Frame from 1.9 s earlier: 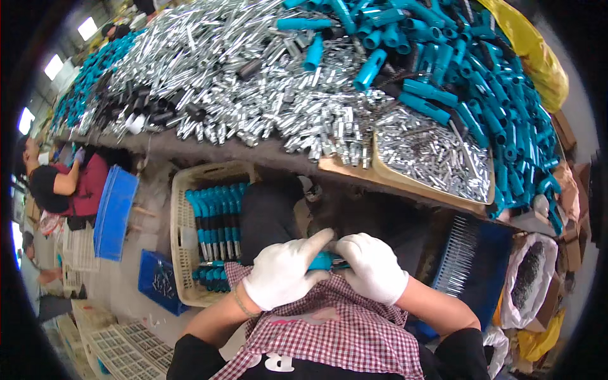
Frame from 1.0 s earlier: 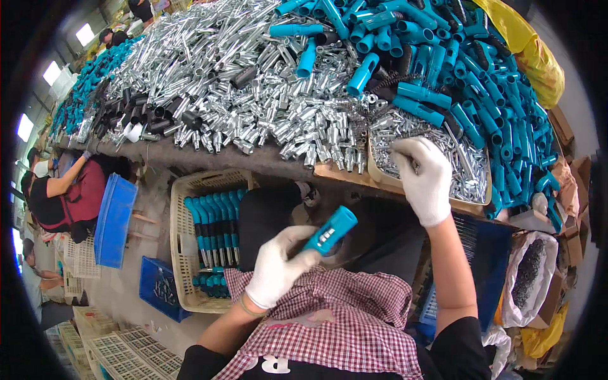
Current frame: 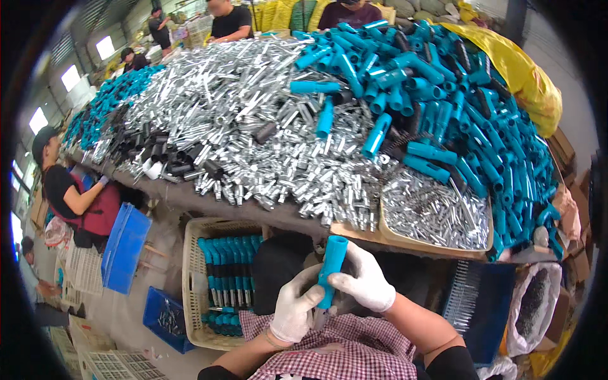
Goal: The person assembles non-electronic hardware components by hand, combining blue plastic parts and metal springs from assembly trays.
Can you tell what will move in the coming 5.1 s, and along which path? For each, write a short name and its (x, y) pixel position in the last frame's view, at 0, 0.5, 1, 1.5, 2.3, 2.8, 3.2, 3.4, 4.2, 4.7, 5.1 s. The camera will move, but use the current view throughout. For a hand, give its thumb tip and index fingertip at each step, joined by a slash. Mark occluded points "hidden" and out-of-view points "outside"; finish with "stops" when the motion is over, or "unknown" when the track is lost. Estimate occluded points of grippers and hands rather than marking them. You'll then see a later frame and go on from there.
teal plastic sleeve with metal barrel: (331, 271) (261, 252) (302, 269) (342, 311) (348, 306) (334, 286) (323, 285) (319, 274) (310, 288) (312, 311) (311, 323)
black grip sleeve: (264, 132) (262, 136) (328, 220) (369, 284) (365, 300) (348, 280) (342, 276) (334, 264) (324, 278) (332, 300) (333, 312)
long dark coil spring: (424, 208) (424, 208) (424, 208) (424, 208) (423, 204) (382, 265) (367, 249) (361, 243) (350, 257) (362, 285) (360, 302)
teal pistol-grip handle: hidden hidden hidden hidden hidden hidden hidden hidden (434, 57) (398, 266) (386, 283)
left hand: (322, 285)/(325, 267) (247, 259)/(263, 249) (287, 273)/(300, 263) (340, 310)/(350, 304) (365, 317)/(359, 284) (353, 300)/(341, 266) (349, 296)/(336, 257) (343, 285)/(324, 247) (337, 299)/(318, 258) (336, 321)/(328, 281) (330, 331)/(325, 296)
right hand: (325, 278)/(325, 256) (270, 133)/(264, 128) (322, 238)/(317, 211) (371, 291)/(358, 260) (420, 194)/(419, 189) (375, 270)/(372, 260) (352, 258)/(353, 245) (377, 142)/(374, 128) (429, 82)/(430, 70) (403, 271)/(413, 229) (392, 291)/(403, 251)

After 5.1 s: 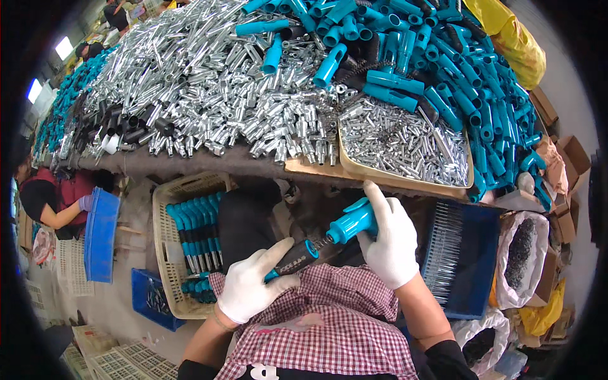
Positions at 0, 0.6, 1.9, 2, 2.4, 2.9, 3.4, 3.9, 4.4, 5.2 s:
teal plastic sleeve with metal barrel: (275, 274) (261, 298) (285, 271) (288, 282) (263, 253) (290, 282) (283, 253) (290, 249) (301, 249) (329, 246)
black grip sleeve: (295, 258) (296, 295) (301, 261) (308, 278) (272, 246) (307, 277) (302, 270) hidden hidden hidden
teal pistol-grip handle: (354, 221) (355, 272) (343, 252) (364, 268) (308, 220) (350, 264) (329, 286) (330, 248) (370, 244) (383, 246)
short metal nozzle fitting: hidden hidden hidden hidden hidden hidden hidden (207, 127) (243, 237) (283, 230)
left hand: (299, 282)/(287, 241) (285, 304)/(299, 286) (291, 278)/(287, 259) (296, 280)/(291, 259) (288, 264)/(283, 247) (289, 278)/(290, 265) (278, 241)/(289, 225) (213, 130)/(206, 122) (256, 242)/(255, 230) (291, 247)/(299, 220)
right hand: (364, 231)/(370, 183) (345, 296)/(324, 287) (366, 244)/(344, 229) (388, 222)/(354, 211) (357, 250)/(336, 233) (348, 230)/(340, 231) (291, 260)/(284, 253) (283, 268)/(282, 249) (298, 260)/(287, 227) (315, 257)/(311, 235)

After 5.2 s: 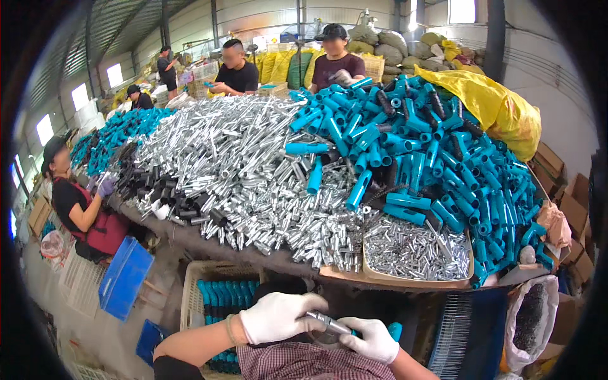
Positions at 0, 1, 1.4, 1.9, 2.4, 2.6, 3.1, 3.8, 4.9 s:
teal plastic sleeve with metal barrel: (350, 332) (342, 350) (344, 349) (345, 339) (347, 339) (348, 350) (342, 330) (332, 334) hidden
teal pistol-grip handle: (393, 332) (370, 358) (382, 345) (396, 329) (401, 326) (362, 341) (291, 356) (327, 351) hidden
short metal nozzle fitting: (316, 317) (309, 343) (311, 342) (301, 332) (306, 332) (319, 346) (361, 315) hidden hidden
left hand: (321, 330)/(329, 311) (303, 350)/(317, 339) (305, 347)/(316, 338) (305, 343)/(309, 331) (312, 345)/(315, 328) (303, 354)/(328, 344) (298, 355)/(298, 336) (327, 346)/(327, 331) (348, 319)/(347, 315)
right hand: (338, 339)/(335, 324) (336, 350)/(324, 351) (335, 352)/(325, 347) (330, 351)/(328, 336) (333, 350)/(333, 335) (345, 355)/(332, 355) (366, 307)/(360, 311) (328, 335)/(330, 331) (342, 286)/(339, 285)

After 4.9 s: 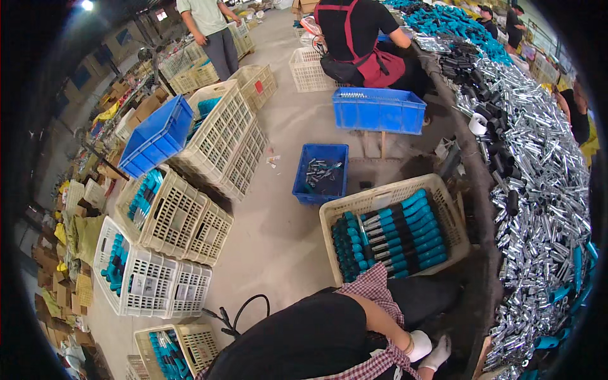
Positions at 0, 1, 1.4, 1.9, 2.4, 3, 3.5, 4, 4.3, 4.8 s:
slotted metal tube: hidden hidden hidden hidden hidden hidden hidden hidden (567, 195) (548, 205)
left hand: (416, 355)/(418, 352) (405, 350)/(406, 347) (400, 342)/(404, 332) (401, 345)/(403, 340) (416, 255)/(427, 235) (367, 263)/(363, 261) (523, 223)/(524, 217) (558, 225)/(559, 217) (565, 207)/(567, 195) (548, 221)/(550, 204)
right hand: (445, 337)/(444, 333) (427, 337)/(429, 334) (421, 325)/(420, 326) (414, 332)/(418, 333) (427, 375)/(429, 368) (411, 352)/(412, 345) (451, 354)/(454, 343) (446, 338)/(448, 326) (440, 341)/(440, 331) (437, 348)/(434, 335)

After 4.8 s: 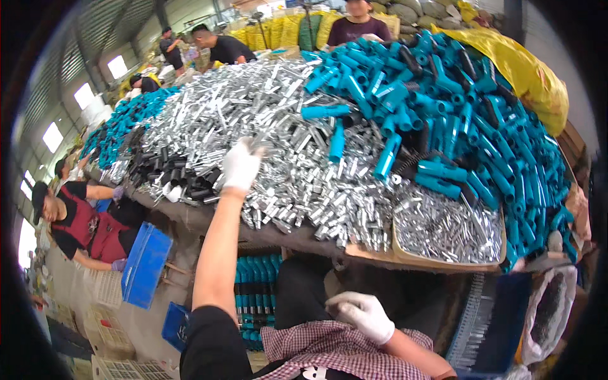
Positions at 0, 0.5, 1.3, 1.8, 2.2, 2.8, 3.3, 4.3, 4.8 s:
slotted metal tube: (255, 145) (334, 305) (348, 326) (330, 308) (359, 309) (369, 314) (375, 316) stops
tapered metal collar: hidden (364, 293) (360, 327) (310, 295) (348, 294) (358, 302) (365, 308) stops
left hand: (268, 149)/(256, 141) (337, 311)/(333, 298) (367, 340)/(361, 317) (324, 295)/(313, 271) (356, 296)/(353, 270) (365, 306)/(364, 280) (371, 308)/(370, 288) (378, 312)/(370, 288) (375, 317)/(372, 296)
right hand: (340, 305)/(329, 303) (358, 302)/(358, 290) (367, 332)/(351, 338) (457, 334)/(453, 332) outside (533, 333)/(543, 323) (519, 327)/(524, 312) (534, 323)/(545, 317) unknown

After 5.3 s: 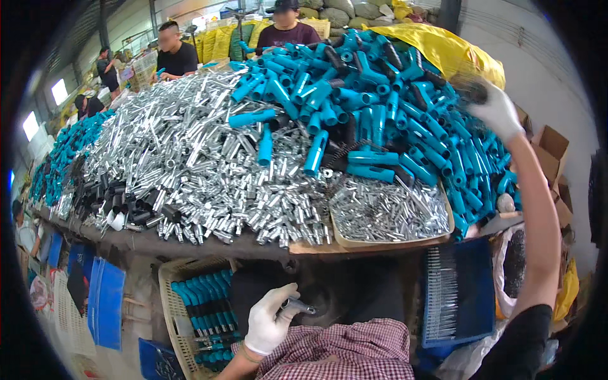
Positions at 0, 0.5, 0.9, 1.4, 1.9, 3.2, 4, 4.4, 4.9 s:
slotted metal tube: (300, 306) (282, 290) (279, 269) (264, 252) (267, 252) (287, 272) (299, 280) (316, 289) (308, 289)
tapered metal collar: (301, 291) (278, 273) (262, 260) (240, 244) (242, 244) (261, 262) (269, 272) (281, 290) (273, 294)
tangled bunch of springs: (469, 89) (269, 97) (273, 116) stops
short wide coil spring: hidden hidden hidden hidden hidden (323, 165) (364, 179) (357, 282) (351, 293)
left hand: (299, 307)/(292, 286) (277, 291)/(274, 271) (263, 263)/(261, 247) (237, 239)/(238, 228) (239, 239)/(238, 227) (259, 255)/(257, 241) (265, 266)/(263, 250) (272, 286)/(270, 267) (265, 293)/(261, 272)
right hand: (473, 107)/(472, 79) (289, 98)/(282, 75) (299, 79)/(278, 60) (295, 162)/(291, 163) (305, 154)/(305, 156) (337, 169)/(331, 169) (373, 180)/(374, 168) (406, 250)/(397, 250) (389, 270)/(381, 264)

